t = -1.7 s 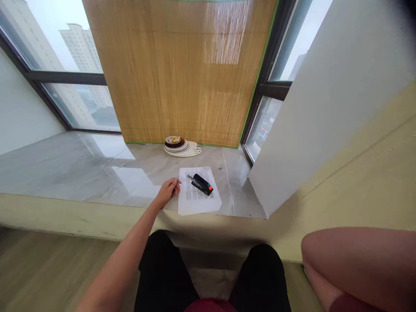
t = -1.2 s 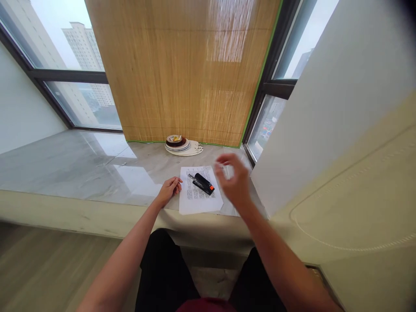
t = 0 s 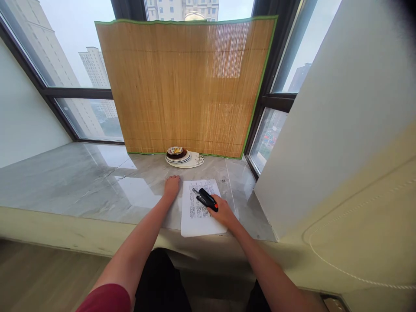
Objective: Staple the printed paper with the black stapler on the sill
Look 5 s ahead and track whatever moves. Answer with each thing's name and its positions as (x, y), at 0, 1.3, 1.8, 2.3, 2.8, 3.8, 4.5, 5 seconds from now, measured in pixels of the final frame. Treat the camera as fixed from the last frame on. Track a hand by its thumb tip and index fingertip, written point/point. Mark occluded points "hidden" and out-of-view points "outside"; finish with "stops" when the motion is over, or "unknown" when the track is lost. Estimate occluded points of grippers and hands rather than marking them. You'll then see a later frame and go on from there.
black stapler: (207, 199) (207, 202) (208, 203) (211, 201) (210, 205) (222, 211) stops
printed paper sheets: (202, 208) (202, 208) (202, 208) (202, 208) (202, 208) (216, 209) (175, 203) (203, 207)
left hand: (178, 181)/(181, 182) (191, 199)/(195, 198) (193, 200)/(195, 200) (194, 200)/(196, 200) (192, 202)/(192, 196) (162, 192)/(160, 187) (157, 193)/(160, 188) (162, 195)/(168, 190)
right hand: (209, 209)/(208, 199) (210, 209)/(207, 201) (211, 209)/(208, 201) (214, 206)/(212, 197) (213, 210)/(210, 202) (228, 185)/(226, 183) (176, 183)/(177, 175) (202, 187)/(202, 180)

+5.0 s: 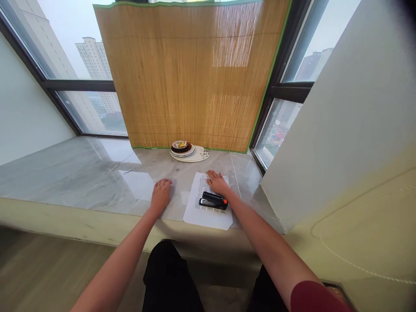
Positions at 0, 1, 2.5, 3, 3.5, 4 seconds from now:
black stapler: (214, 201) (231, 183) (232, 181) (229, 178) stops
printed paper sheets: (209, 200) (208, 201) (207, 202) (206, 195) stops
left hand: (168, 188)/(174, 183) (188, 197)/(193, 191) (216, 187)/(219, 183) (215, 188)/(223, 184) stops
right hand: (208, 180)/(207, 173) (235, 188)/(235, 180) (232, 182)/(230, 177) (229, 176)/(224, 171) (226, 177)/(219, 171) (225, 177)/(218, 170)

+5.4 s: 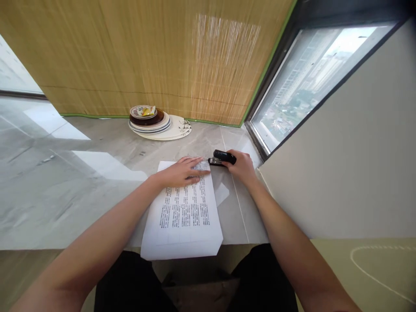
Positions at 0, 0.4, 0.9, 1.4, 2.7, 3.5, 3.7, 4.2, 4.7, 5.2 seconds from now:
black stapler: (223, 158) (195, 178) (201, 176) (200, 175) (223, 150) (205, 161) (205, 161) (197, 186) stops
printed paper sheets: (184, 207) (196, 197) stops
strip of staples: hidden hidden hidden hidden hidden hidden hidden (170, 149) (193, 162) (197, 166)
left hand: (199, 181)/(210, 173) (181, 151)/(190, 151) (182, 158)/(189, 156) (180, 157)/(188, 154) (196, 168)/(198, 165) (186, 145)/(191, 153) (187, 150)/(194, 152) (185, 143)/(184, 143) (196, 163)/(200, 148) (200, 168)/(206, 155)
right hand: (223, 160)/(224, 155) (196, 183)/(196, 175) (208, 169)/(200, 168) (211, 172)/(202, 168) (221, 155)/(223, 149) (209, 170)/(198, 167) (208, 170)/(197, 169) (198, 193)/(198, 183) (201, 176)/(200, 172) (201, 173)/(194, 173)

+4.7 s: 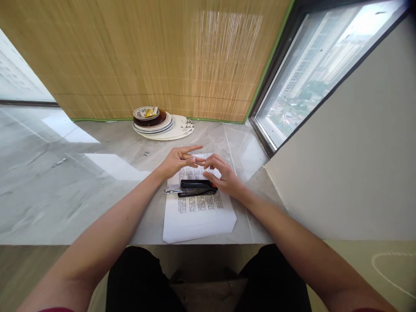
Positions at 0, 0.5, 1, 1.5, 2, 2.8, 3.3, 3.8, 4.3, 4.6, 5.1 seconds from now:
black stapler: (198, 188) (198, 188) (198, 188) (198, 188) (198, 188) (211, 159) (211, 162) (211, 163) (212, 164) (220, 160) (209, 165)
strip of staples: (194, 160) (198, 165) (211, 152) (236, 156) (235, 151) stops
strip of staples: hidden hidden hidden hidden (169, 140) (177, 149) (183, 160) (184, 160) (186, 163) hidden hidden
left hand: (198, 161)/(202, 147) (201, 166)/(208, 153) (196, 150)/(198, 147) (156, 158)/(157, 154) (176, 146)/(180, 145) (188, 150)/(186, 147) (197, 165)/(195, 162) (198, 164)/(196, 162) (198, 168)/(197, 166) (196, 165)/(197, 164) (198, 168)/(192, 157)
right hand: (202, 174)/(201, 171) (202, 172)/(196, 172) (214, 159)/(207, 157) (233, 155)/(230, 154) (213, 169)/(208, 163) (213, 164)/(210, 155) (212, 166)/(209, 158) (212, 166)/(209, 158) (213, 166)/(210, 158) (221, 162)/(218, 154) (210, 169)/(207, 159)

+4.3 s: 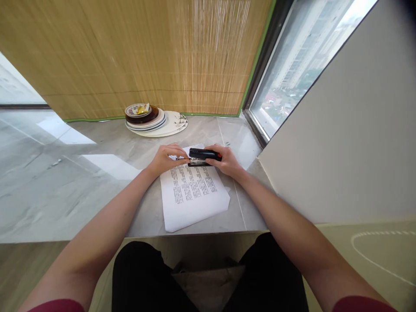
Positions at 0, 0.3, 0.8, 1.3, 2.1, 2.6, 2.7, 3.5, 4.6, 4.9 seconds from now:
black stapler: (205, 157) (212, 153) (201, 159) (199, 172) (195, 179) (195, 179) (195, 179) (192, 169) (196, 172) (195, 171)
printed paper sheets: (193, 187) (193, 187) (193, 187) (193, 187) (173, 198) (188, 192) (194, 191) (197, 194) stops
left hand: (191, 162)/(190, 160) (188, 159)/(189, 158) (190, 162)/(185, 152) (170, 137)/(168, 144) (128, 127)/(136, 148) (144, 134)/(144, 149) (148, 137)/(146, 150) (184, 151)/(181, 160) (189, 163)/(190, 160) (188, 158)/(188, 159)
right hand: (206, 160)/(203, 151) (213, 155)/(210, 148) (201, 162)/(199, 153) (201, 179)/(201, 171) (164, 155)/(165, 145) (192, 154)/(192, 144) (194, 154)/(194, 144) (189, 175)/(182, 168) (207, 176)/(194, 165) (198, 179)/(184, 169)

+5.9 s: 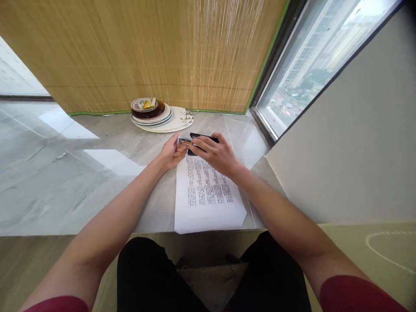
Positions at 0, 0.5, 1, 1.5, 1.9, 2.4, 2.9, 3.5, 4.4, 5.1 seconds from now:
black stapler: (202, 144) (199, 167) (202, 176) (202, 176) (202, 176) (202, 176) (198, 175) (207, 145) (205, 152) (206, 150)
strip of staples: hidden (178, 141) (191, 147) (226, 135) (228, 139) (230, 137) hidden hidden hidden hidden
strip of staples: hidden hidden hidden hidden hidden hidden (173, 134) (176, 132) (183, 153) (184, 151)
left hand: (180, 127)/(184, 145) (181, 140)/(183, 135) (194, 152)/(194, 137) (179, 139)/(181, 136) (171, 145)/(178, 143) (173, 144)/(176, 145) (179, 133)/(178, 136) (185, 137)/(182, 129) (195, 158)/(194, 150) (195, 156)/(192, 150)
right hand: (197, 157)/(183, 149) (202, 173)/(190, 167) (195, 156)/(197, 150) (222, 135)/(222, 134) (227, 139)/(225, 137) (227, 136)/(227, 136) (199, 180)/(189, 171) (206, 147)/(201, 140) (203, 154)/(196, 148) (204, 152)/(199, 145)

